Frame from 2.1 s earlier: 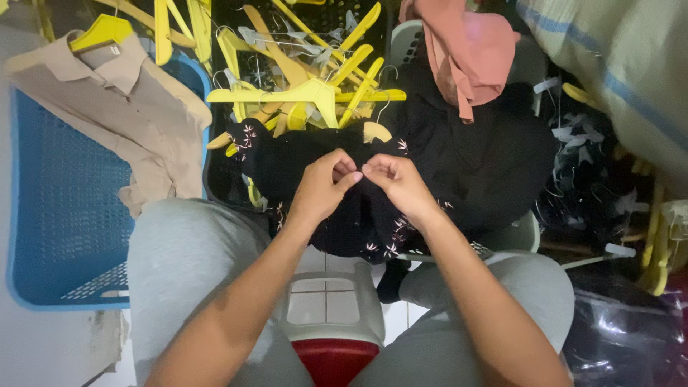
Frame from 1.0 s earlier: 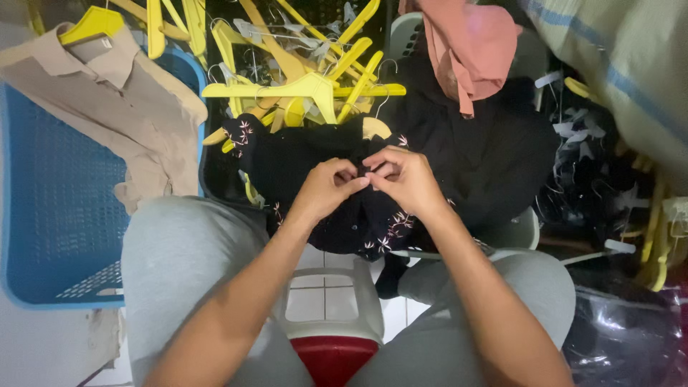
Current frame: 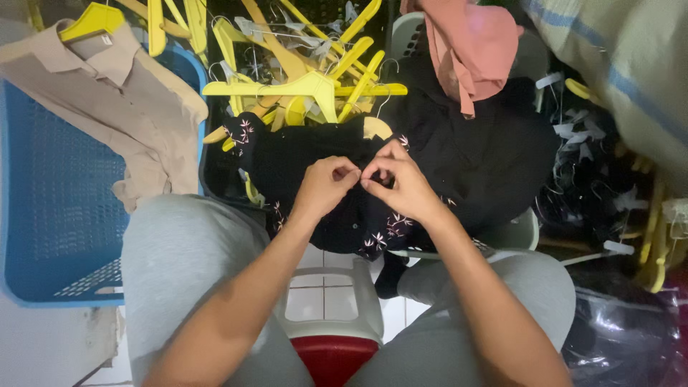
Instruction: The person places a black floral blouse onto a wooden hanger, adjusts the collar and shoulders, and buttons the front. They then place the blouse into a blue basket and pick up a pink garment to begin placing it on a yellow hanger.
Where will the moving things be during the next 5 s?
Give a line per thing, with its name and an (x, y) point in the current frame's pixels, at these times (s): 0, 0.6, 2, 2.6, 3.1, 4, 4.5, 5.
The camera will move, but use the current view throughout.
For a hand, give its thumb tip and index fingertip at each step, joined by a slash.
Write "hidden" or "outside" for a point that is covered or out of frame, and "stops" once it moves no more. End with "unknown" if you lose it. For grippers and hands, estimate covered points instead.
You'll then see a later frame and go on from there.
left hand: (358, 174)/(356, 173) (356, 174)/(352, 166) (361, 186)/(357, 179) (358, 185)/(358, 180) (358, 185)/(358, 180) (359, 182)/(358, 180) (354, 174)/(350, 173) (353, 178)/(344, 160)

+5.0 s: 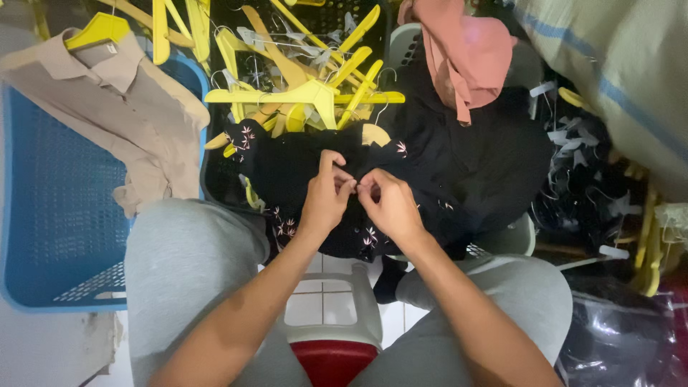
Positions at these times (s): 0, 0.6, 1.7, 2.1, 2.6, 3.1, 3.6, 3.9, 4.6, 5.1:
left hand: (352, 182)/(342, 164) (363, 187)/(357, 179) (358, 183)/(356, 177) (359, 183)/(353, 177) (369, 191)/(355, 187) (360, 186)/(348, 181) (361, 189)/(358, 186) stops
right hand: (361, 187)/(365, 186) (366, 184)/(369, 183) (362, 191)/(369, 193) (368, 186)/(379, 187) (378, 172)/(385, 173) (383, 199)/(381, 166) (363, 199)/(370, 182) (363, 196)/(372, 181) (375, 193)/(375, 179) (379, 190)/(385, 174)

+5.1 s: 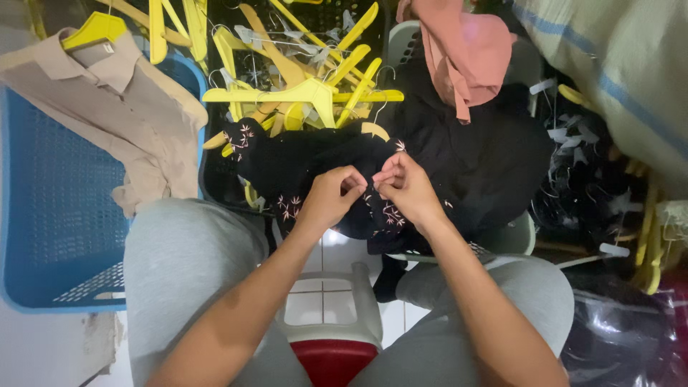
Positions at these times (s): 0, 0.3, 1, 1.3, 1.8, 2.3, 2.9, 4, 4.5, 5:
left hand: (364, 190)/(363, 185) (364, 190)/(364, 185) (365, 190)/(364, 185) (366, 189)/(365, 186) (366, 189)/(364, 187) (363, 185)/(360, 185) (363, 185)/(363, 182) (359, 177)/(351, 164) (368, 194)/(356, 178) (350, 170)/(346, 167)
right hand: (379, 189)/(385, 173) (376, 186)/(376, 182) (369, 196)/(382, 175) (371, 191)/(379, 175) (375, 188)/(383, 172) (377, 189)/(385, 167) (366, 187)/(379, 172) (365, 182)/(371, 185) (375, 175)/(378, 179) (364, 198)/(374, 167)

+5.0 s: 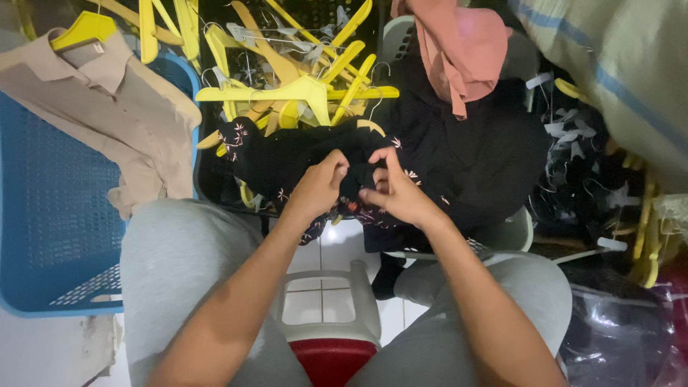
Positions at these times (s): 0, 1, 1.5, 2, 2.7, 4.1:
left hand: (347, 168)/(344, 165) (338, 168)/(348, 164) (343, 178)/(340, 160) (338, 164)/(339, 146) (323, 163)/(334, 146) (357, 164)/(344, 164)
right hand: (362, 197)/(372, 165) (369, 198)/(376, 140) (361, 187)/(383, 160) (366, 174)/(372, 172) (358, 208)/(371, 206) (348, 200)/(360, 186)

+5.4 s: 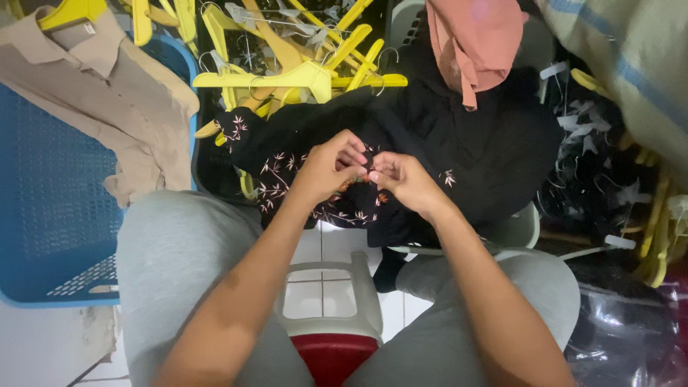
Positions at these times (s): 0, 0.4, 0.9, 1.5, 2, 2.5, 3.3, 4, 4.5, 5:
left hand: (365, 174)/(359, 153) (367, 177)/(358, 168) (361, 182)/(353, 160) (369, 181)/(362, 167) (356, 180)/(348, 163) (350, 179)/(344, 162) (332, 176)/(330, 154) (341, 167)/(336, 161) (332, 152)/(322, 150) (351, 202)/(347, 186)
right hand: (370, 176)/(369, 176) (371, 173)/(372, 174) (367, 175)/(372, 176) (378, 181)/(379, 184) (362, 176)/(368, 181) (360, 174)/(366, 178) (394, 171)/(387, 166) (342, 218)/(349, 214) (376, 179)/(379, 179) (388, 160)/(381, 150)

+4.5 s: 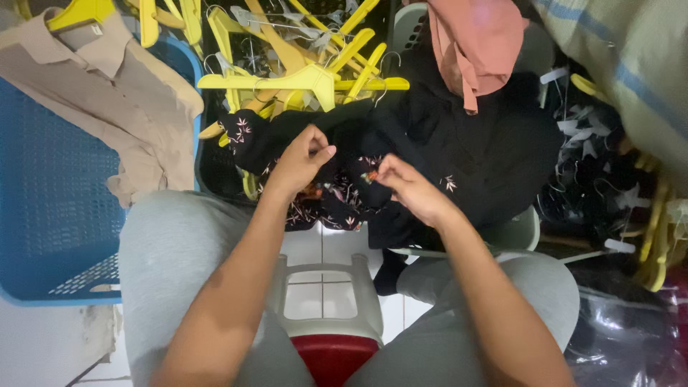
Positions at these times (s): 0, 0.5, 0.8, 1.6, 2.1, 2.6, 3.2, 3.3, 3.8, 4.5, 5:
left hand: (335, 151)/(325, 149) (354, 201)/(350, 184) (343, 183)/(342, 178) (343, 188)/(350, 176) (357, 183)/(352, 170) (357, 193)/(355, 178) (358, 185)/(358, 174) (358, 186)/(358, 174) (330, 191)/(327, 179) (323, 206)/(322, 196) (328, 182)/(324, 167)
right hand: (379, 179)/(381, 179) (391, 159)/(384, 150) (359, 177)/(390, 130) (368, 175)/(380, 139) (366, 175)/(377, 175) (368, 180)/(372, 181) (369, 175)/(372, 174) (371, 174)/(371, 176) (394, 182)/(392, 185) (420, 191)/(426, 185) (387, 162)/(393, 161)

